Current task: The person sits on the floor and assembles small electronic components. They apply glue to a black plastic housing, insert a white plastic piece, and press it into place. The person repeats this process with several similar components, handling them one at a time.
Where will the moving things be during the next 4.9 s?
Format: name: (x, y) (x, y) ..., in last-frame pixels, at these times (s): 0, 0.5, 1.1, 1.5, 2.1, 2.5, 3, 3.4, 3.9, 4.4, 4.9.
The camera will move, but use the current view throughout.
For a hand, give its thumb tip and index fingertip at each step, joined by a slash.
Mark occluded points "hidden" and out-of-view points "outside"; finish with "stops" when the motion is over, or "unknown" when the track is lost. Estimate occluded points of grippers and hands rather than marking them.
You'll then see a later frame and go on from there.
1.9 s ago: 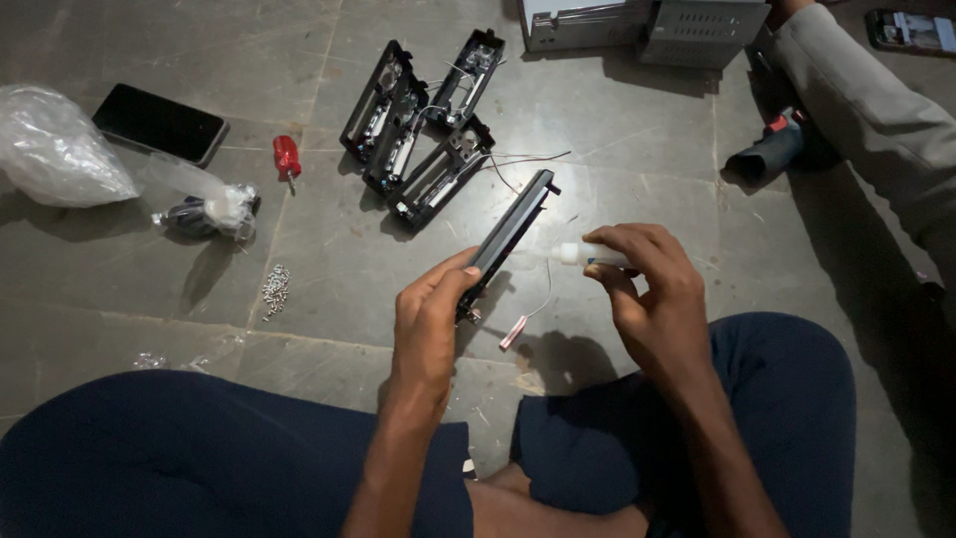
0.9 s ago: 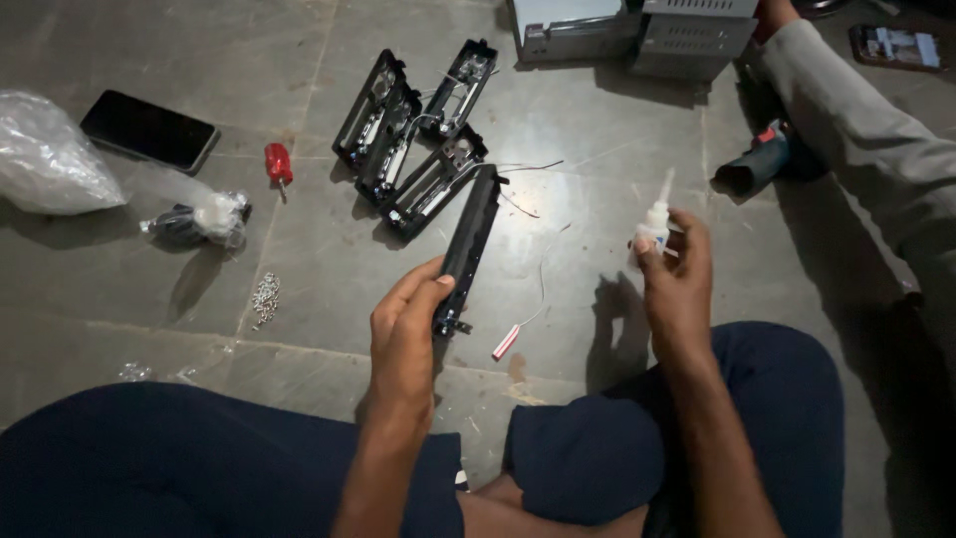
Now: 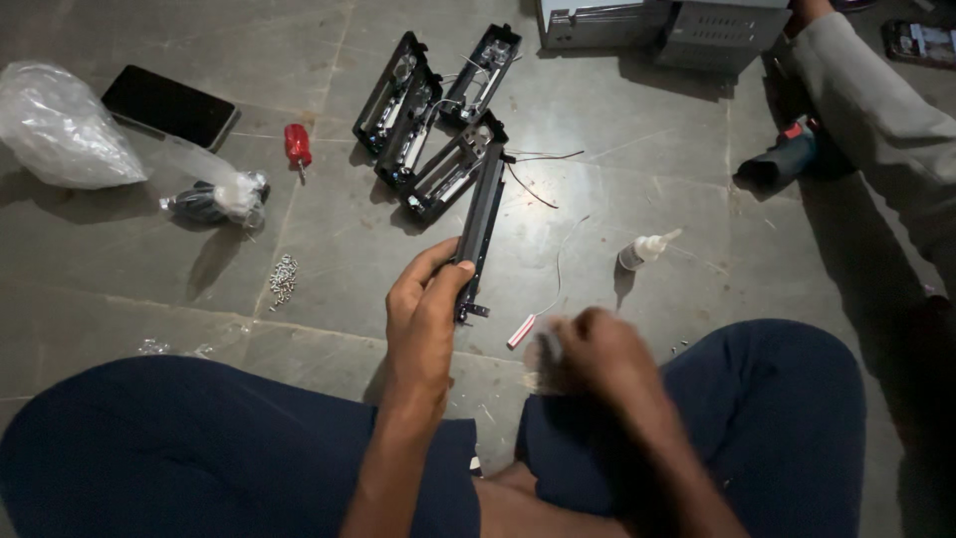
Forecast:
long black plastic housing: (481, 227) (478, 233) (488, 243) (508, 252) (516, 254) (507, 260) (515, 256) (516, 256) (520, 258) (522, 251) (525, 248)
white and red plastic piece with wire: (521, 330) (546, 289) (558, 265) (538, 272) (534, 275) stops
left hand: (463, 267)/(473, 246) (462, 268)/(473, 250) (489, 282)/(490, 255) (504, 291)/(509, 261) (510, 296)/(510, 263) (497, 292)/(511, 267) (501, 290)/(518, 273) (505, 291)/(521, 274) (510, 291)/(522, 269) (524, 302)/(523, 268) (527, 308)/(528, 265)
right hand: (562, 318)/(586, 332) (533, 295)/(551, 293) (560, 273)/(557, 260) (541, 282)/(542, 251) (533, 284)/(537, 252) (533, 289)/(533, 256) (528, 292)/(533, 258) (530, 292)/(536, 254) (524, 293)/(531, 256) (520, 296)/(533, 258) (524, 291)/(548, 251)

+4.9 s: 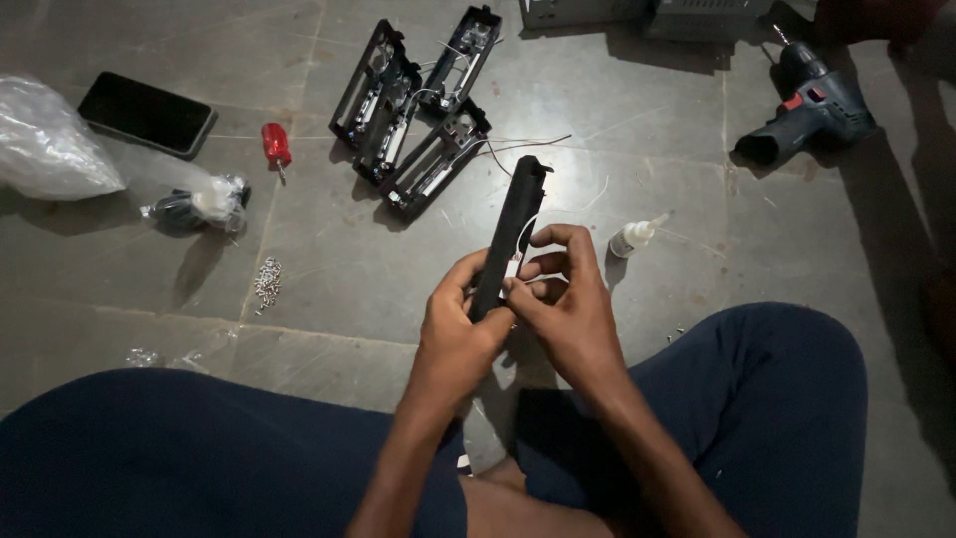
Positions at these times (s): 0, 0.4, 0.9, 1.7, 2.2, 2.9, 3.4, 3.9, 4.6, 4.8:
long black plastic housing: (509, 241) (517, 240) (518, 243) (521, 250) (523, 248) (504, 251) (514, 255) (516, 257) (522, 255) (525, 256)
left hand: (513, 303)/(514, 257) (498, 299)/(519, 262) (492, 294)/(520, 263) (506, 305)/(523, 263) (507, 304)/(521, 263) (495, 293)/(495, 270) (496, 306)/(497, 273) stops
right hand: (510, 285)/(534, 242) (515, 283)/(544, 239) (519, 282)/(545, 243) (524, 286)/(526, 269) (526, 285)/(526, 270) (507, 291)/(511, 275) (516, 281)/(515, 277) stops

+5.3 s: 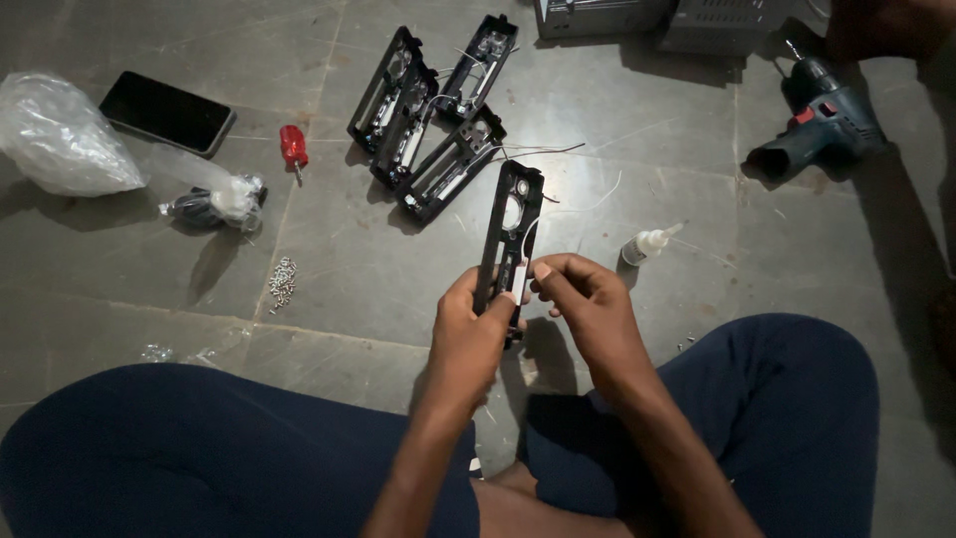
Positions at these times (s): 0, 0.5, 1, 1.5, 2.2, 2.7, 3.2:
left hand: (512, 288)/(522, 279) (512, 293)/(519, 275) (520, 304)/(523, 270) (517, 305)/(524, 267) (520, 299)/(522, 265) (516, 299)/(520, 265) (514, 308)/(516, 268)
right hand: (539, 270)/(526, 274) (535, 277)/(525, 274) (527, 284)/(524, 280) (529, 285)/(524, 281) (526, 287)/(522, 284) (528, 281)/(527, 291) (524, 287)/(524, 301)

